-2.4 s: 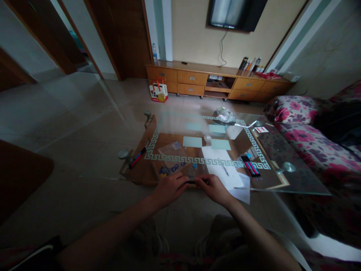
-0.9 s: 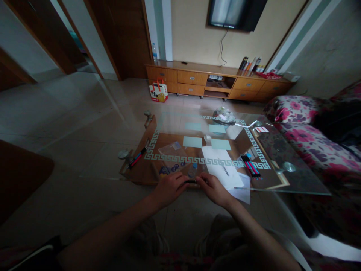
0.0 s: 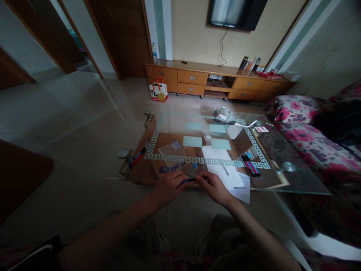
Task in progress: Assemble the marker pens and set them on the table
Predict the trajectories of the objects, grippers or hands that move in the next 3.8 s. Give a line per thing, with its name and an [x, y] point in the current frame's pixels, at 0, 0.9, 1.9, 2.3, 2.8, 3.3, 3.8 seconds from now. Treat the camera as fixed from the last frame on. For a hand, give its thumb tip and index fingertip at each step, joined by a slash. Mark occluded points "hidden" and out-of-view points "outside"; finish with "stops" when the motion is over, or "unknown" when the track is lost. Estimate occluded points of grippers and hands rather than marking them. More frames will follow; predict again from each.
blue and black marker pen: [190, 180] [198, 179] [197, 179] [245, 160] [241, 165] stops
left hand: [187, 184]/[188, 181] [191, 197]/[196, 181] [193, 199]/[196, 181] [193, 196]/[198, 178] [192, 195]/[199, 183] [192, 196]/[198, 186] [191, 195]/[197, 186]
right hand: [197, 178]/[199, 183] [203, 170]/[204, 171] [198, 176]/[199, 172] [244, 158]/[244, 154] [242, 167]/[241, 164] [245, 166]/[245, 165] [246, 166]/[245, 164]

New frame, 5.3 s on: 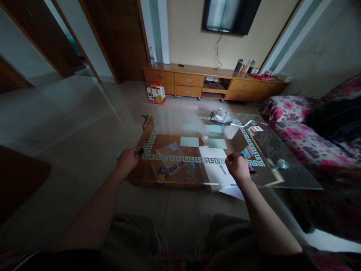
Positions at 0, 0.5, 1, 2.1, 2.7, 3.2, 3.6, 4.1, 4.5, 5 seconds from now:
blue and black marker pen: [137, 153] [147, 147] [171, 158] [183, 170] stops
left hand: [139, 156]/[140, 154] [148, 147]/[147, 145] [172, 158]/[172, 154] [176, 174]/[187, 167] [177, 175]/[184, 171] stops
right hand: [229, 160]/[228, 160] [224, 159]/[224, 160] [212, 164]/[211, 165] [198, 164]/[197, 174] [194, 168]/[194, 178] [192, 169]/[193, 179] [193, 170]/[192, 179] [192, 174]/[192, 173] [195, 166]/[195, 176] [194, 170]/[195, 173]

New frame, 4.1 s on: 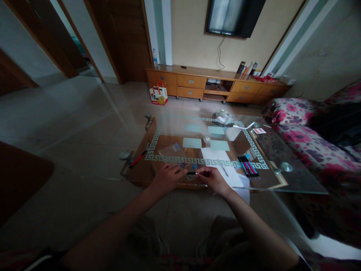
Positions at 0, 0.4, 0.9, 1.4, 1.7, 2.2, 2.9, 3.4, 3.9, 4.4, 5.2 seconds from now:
right hand: [196, 176]/[195, 175] [199, 168]/[199, 178] [198, 172]/[198, 174] [199, 171]/[199, 176] [199, 172]/[199, 175] [200, 173]/[201, 173] [220, 169]/[220, 169] [222, 169]/[221, 169] [224, 170]/[221, 167] [200, 168]/[198, 177] [196, 173]/[196, 184]

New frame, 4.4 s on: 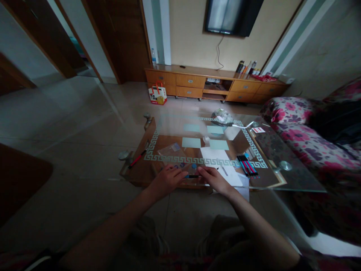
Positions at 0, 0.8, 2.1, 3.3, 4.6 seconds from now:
short black pen cap: hidden hidden [196, 171] [215, 165] [216, 167]
right hand: [199, 168]/[197, 176] [195, 173]/[195, 183] [199, 170]/[199, 172] [220, 166]/[216, 164] [219, 169]/[215, 165]

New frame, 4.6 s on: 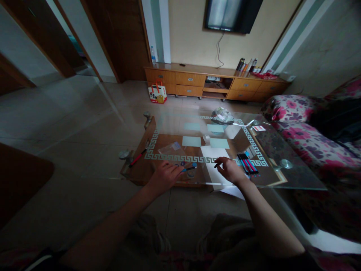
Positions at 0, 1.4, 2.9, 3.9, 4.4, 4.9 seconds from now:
right hand: [219, 168]/[215, 164] [198, 168]/[199, 181] [197, 173]/[195, 179] [195, 174]/[194, 179] [197, 168]/[195, 180] [197, 170]/[196, 176]

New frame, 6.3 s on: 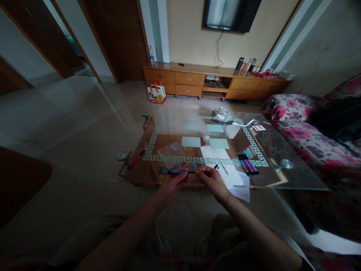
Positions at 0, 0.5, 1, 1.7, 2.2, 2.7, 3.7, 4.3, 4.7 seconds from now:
blue and black marker pen: [179, 172] [175, 172] [173, 171] [172, 170] [173, 169] [173, 170] [173, 170] [175, 171] [177, 172]
black pen grip sleeve: [192, 172] [192, 170] [194, 169] [198, 167] [219, 156] [223, 165] stops
left hand: [187, 174]/[186, 170] [185, 171]/[186, 172] [184, 170]/[183, 169] [181, 169]/[180, 168] [180, 169]/[180, 168] [180, 169]/[180, 168] [180, 169]/[180, 168] [183, 170]/[183, 169] [186, 172]/[185, 171]
right hand: [198, 172]/[197, 173] [198, 171]/[199, 169] [200, 170]/[200, 168] [204, 166]/[205, 164] [223, 157]/[223, 156] [226, 166]/[223, 162] [228, 169]/[223, 162] [203, 173]/[202, 168] [200, 175]/[199, 174]

